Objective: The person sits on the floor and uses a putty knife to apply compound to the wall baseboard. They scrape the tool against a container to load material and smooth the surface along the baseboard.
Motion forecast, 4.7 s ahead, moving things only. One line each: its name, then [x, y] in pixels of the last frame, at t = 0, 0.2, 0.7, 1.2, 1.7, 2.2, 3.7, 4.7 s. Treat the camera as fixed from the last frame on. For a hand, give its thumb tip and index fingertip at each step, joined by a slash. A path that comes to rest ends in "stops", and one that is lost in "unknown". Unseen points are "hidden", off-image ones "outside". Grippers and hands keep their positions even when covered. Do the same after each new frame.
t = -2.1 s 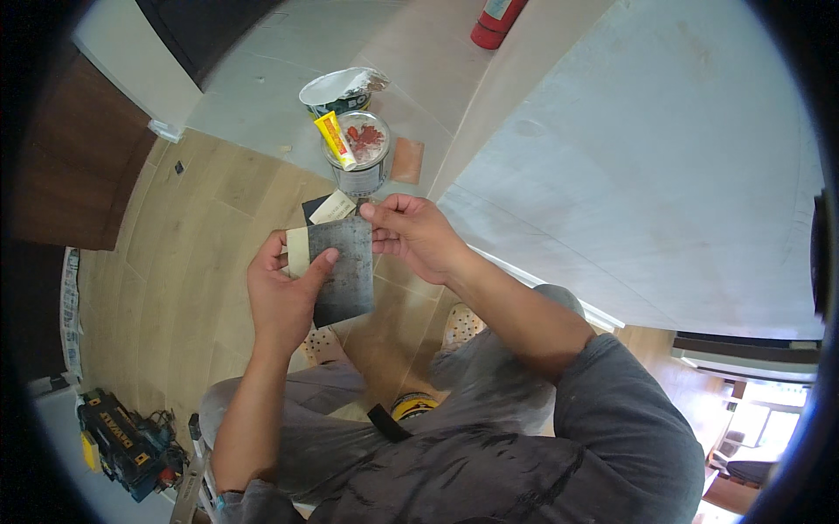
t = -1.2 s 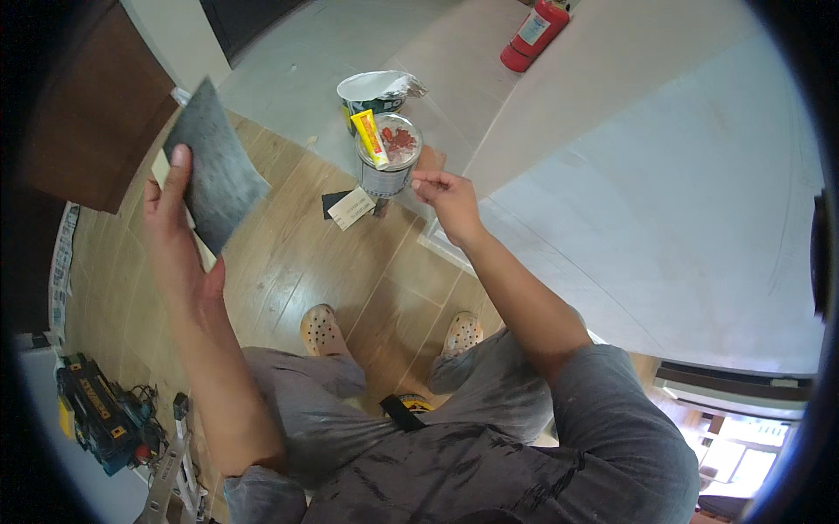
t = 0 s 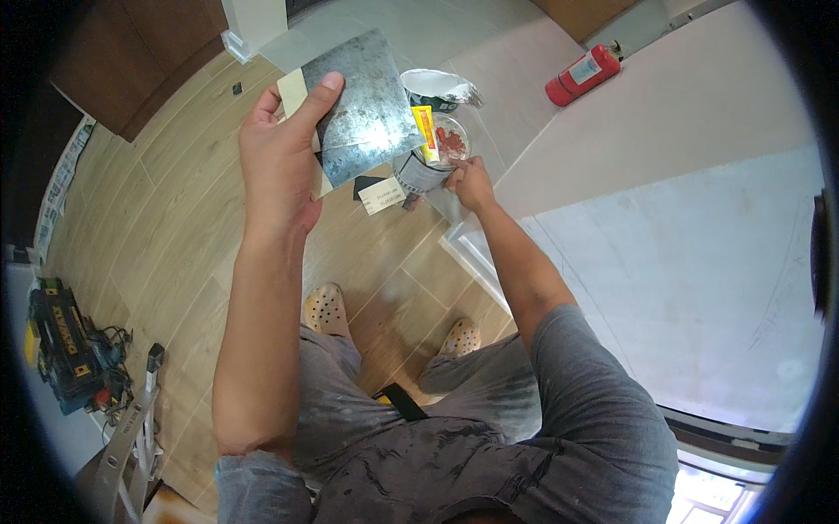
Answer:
right hand: [454, 184]/[450, 159] [456, 183]/[454, 162] [459, 182]/[456, 172] [461, 182]/[458, 165] [459, 183]/[462, 164] [459, 181]/[470, 158] [460, 181]/[451, 166] [456, 182]/[451, 168]

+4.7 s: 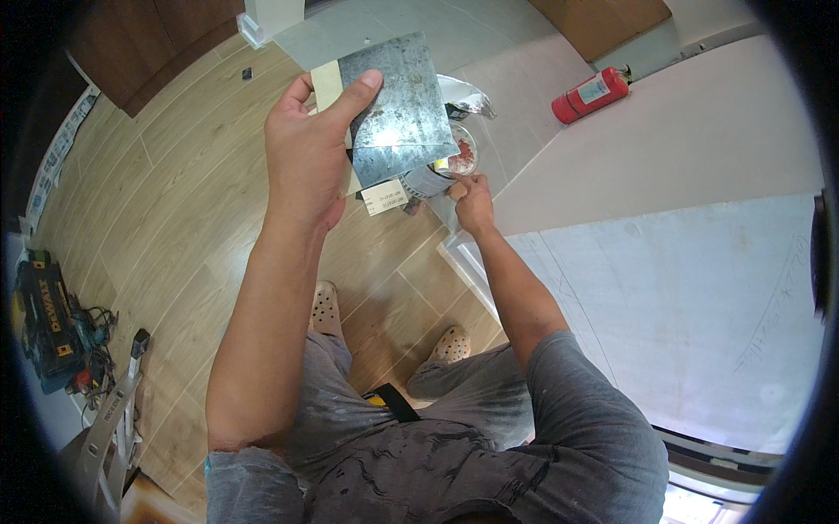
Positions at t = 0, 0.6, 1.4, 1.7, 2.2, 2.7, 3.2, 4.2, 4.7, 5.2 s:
shiny steel scraper with cream handle: hidden [386, 102] [380, 104] [379, 105] [378, 104] [374, 107] [369, 107] [361, 110] [352, 107] [351, 106]
dark steel scraper with cream handle: hidden [395, 167] [389, 166] [388, 167] [388, 168] [384, 170] [378, 169] [368, 173] [360, 170] [360, 169]
right hand: [461, 190]/[457, 176] [476, 188]/[478, 166] [483, 175]/[483, 154] [481, 173]/[484, 151] [482, 164]/[482, 140] [486, 165]/[483, 148] [483, 159]/[479, 136] [457, 142]/[463, 122] [451, 138]/[456, 120] [453, 138]/[453, 120]

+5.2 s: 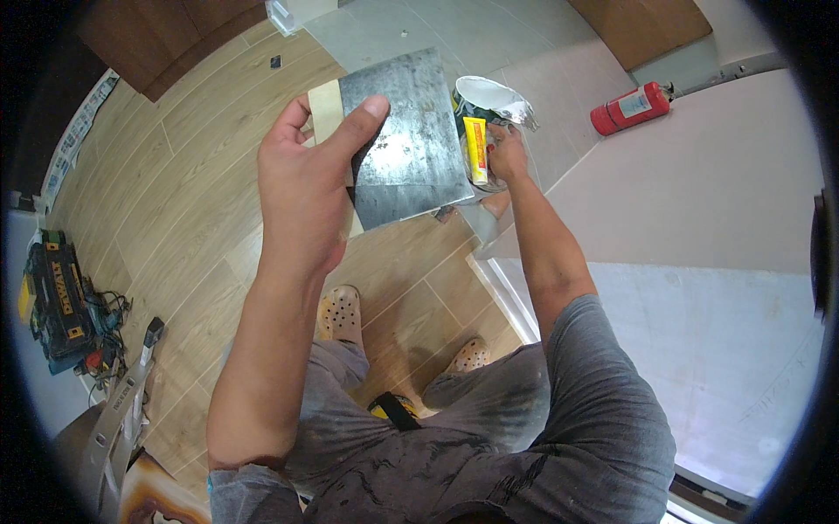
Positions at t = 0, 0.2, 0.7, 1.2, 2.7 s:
shiny steel scraper with cream handle: [393, 127] [381, 118] [559, 258] [495, 289] [521, 316]
dark steel scraper with cream handle: [401, 203] [450, 238] [549, 313] [625, 371] [592, 307]
left hand: [380, 98]/[360, 87] [362, 91]/[348, 85] [548, 255]/[538, 216] [489, 305]/[482, 266] [506, 299]/[519, 278]
right hand: [491, 146]/[492, 126] [491, 149]/[496, 128] [558, 309]/[545, 254] [607, 387]/[615, 354] [602, 322]/[609, 294]

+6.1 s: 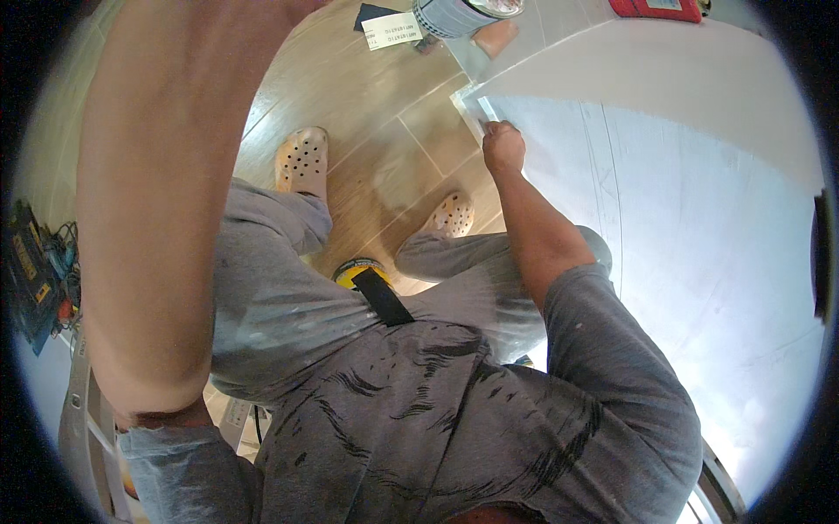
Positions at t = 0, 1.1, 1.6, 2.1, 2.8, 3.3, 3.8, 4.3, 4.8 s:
shiny steel scraper with cream handle: hidden hidden hidden hidden outside [383, 61] [334, 134] [320, 118] [311, 126]
dark steel scraper with cream handle: [490, 113] [490, 109] [490, 107] [490, 107] [588, 160] [434, 222] [473, 132] [480, 154] [410, 146]
right hand: [492, 132]/[487, 126] [490, 125]/[484, 122] [490, 124]/[483, 121] [490, 129]/[487, 124] [640, 146]/[597, 108] [457, 219]/[446, 169] [470, 142]/[483, 129] [461, 176]/[506, 123] [403, 173]/[401, 127]

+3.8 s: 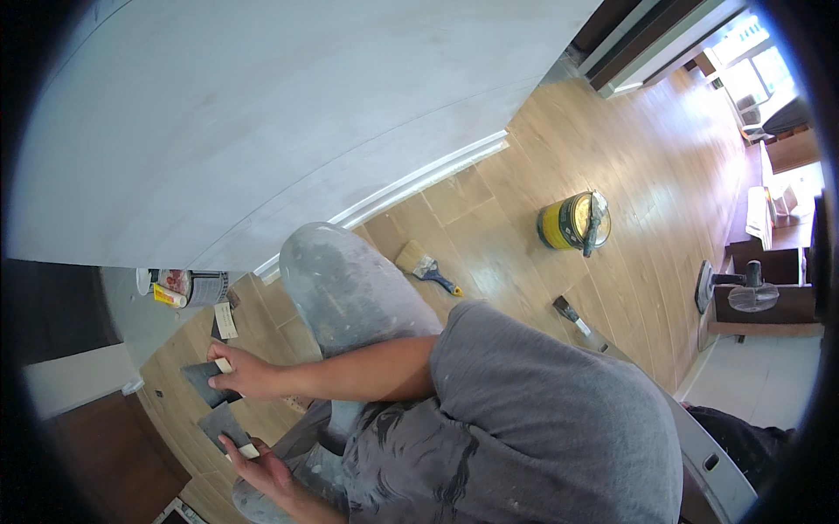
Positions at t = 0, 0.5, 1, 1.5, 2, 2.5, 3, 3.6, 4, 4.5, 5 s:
shiny steel scraper with cream handle: [224, 427] [227, 423] [239, 420] [234, 421] [234, 390] [240, 391] [241, 386] [243, 396] [247, 398] [244, 415] [234, 400]
dark steel scraper with cream handle: [210, 381] [212, 387] [232, 395] [240, 407] [245, 404] [232, 369] [232, 373] [239, 374] [232, 370] [263, 438] [244, 417]
left hand: [220, 441]/[222, 430] [222, 430]/[223, 419] [231, 423]/[235, 417] [238, 420]/[230, 420] [260, 403]/[227, 391] [261, 399]/[229, 386] [268, 399]/[224, 382] [242, 396]/[234, 391] [238, 402]/[241, 404] [238, 415]/[242, 397] [243, 405]/[248, 390]
right hand: [213, 384]/[212, 368] [222, 397]/[196, 375] [241, 404]/[225, 396] [253, 404]/[240, 399] [255, 402]/[234, 401] [242, 373]/[224, 364] [244, 376]/[225, 368] [246, 378]/[231, 367] [240, 383]/[230, 365] [280, 433]/[256, 445] [262, 405]/[231, 410]

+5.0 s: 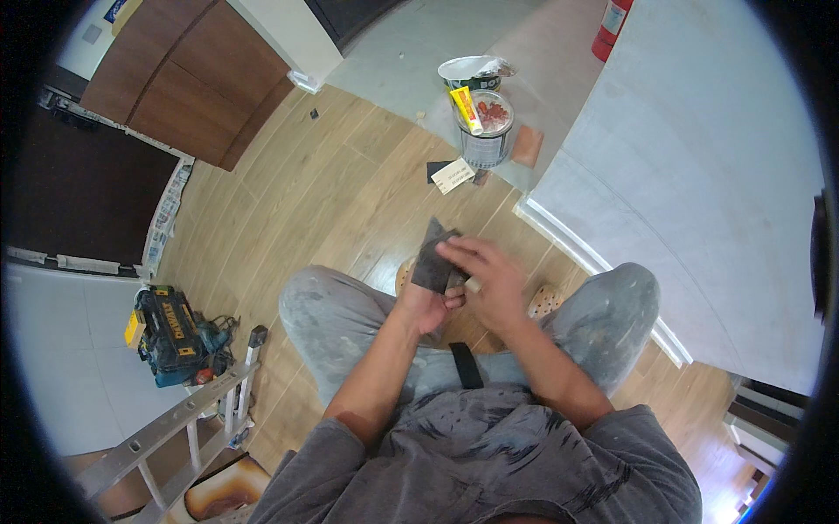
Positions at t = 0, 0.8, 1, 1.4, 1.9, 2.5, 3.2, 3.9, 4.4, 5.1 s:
shiny steel scraper with cream handle: [434, 238] [455, 279] [460, 287] [434, 270] [419, 251] [445, 254] [447, 256] [442, 250] [447, 244] [450, 244]
dark steel scraper with cream handle: [438, 266] [508, 251] [500, 237] [498, 259] [479, 252] [475, 226] [471, 234] [457, 238] [472, 233] [476, 227]
left hand: [434, 253]/[455, 254] [450, 244]/[461, 268] [464, 251]/[467, 271] [433, 233]/[446, 254] [401, 230]/[411, 237] [443, 246]/[440, 241] [451, 251]/[448, 246] [442, 267]/[442, 226] stops
right hand: [462, 282]/[444, 250] [522, 222]/[506, 219] [505, 221]/[491, 226] [496, 241]/[487, 235] [483, 239]/[481, 234] [476, 241]/[470, 238] [470, 250]/[465, 253] [462, 260]/[461, 232] [474, 247]/[473, 227] [475, 244]/[479, 221]

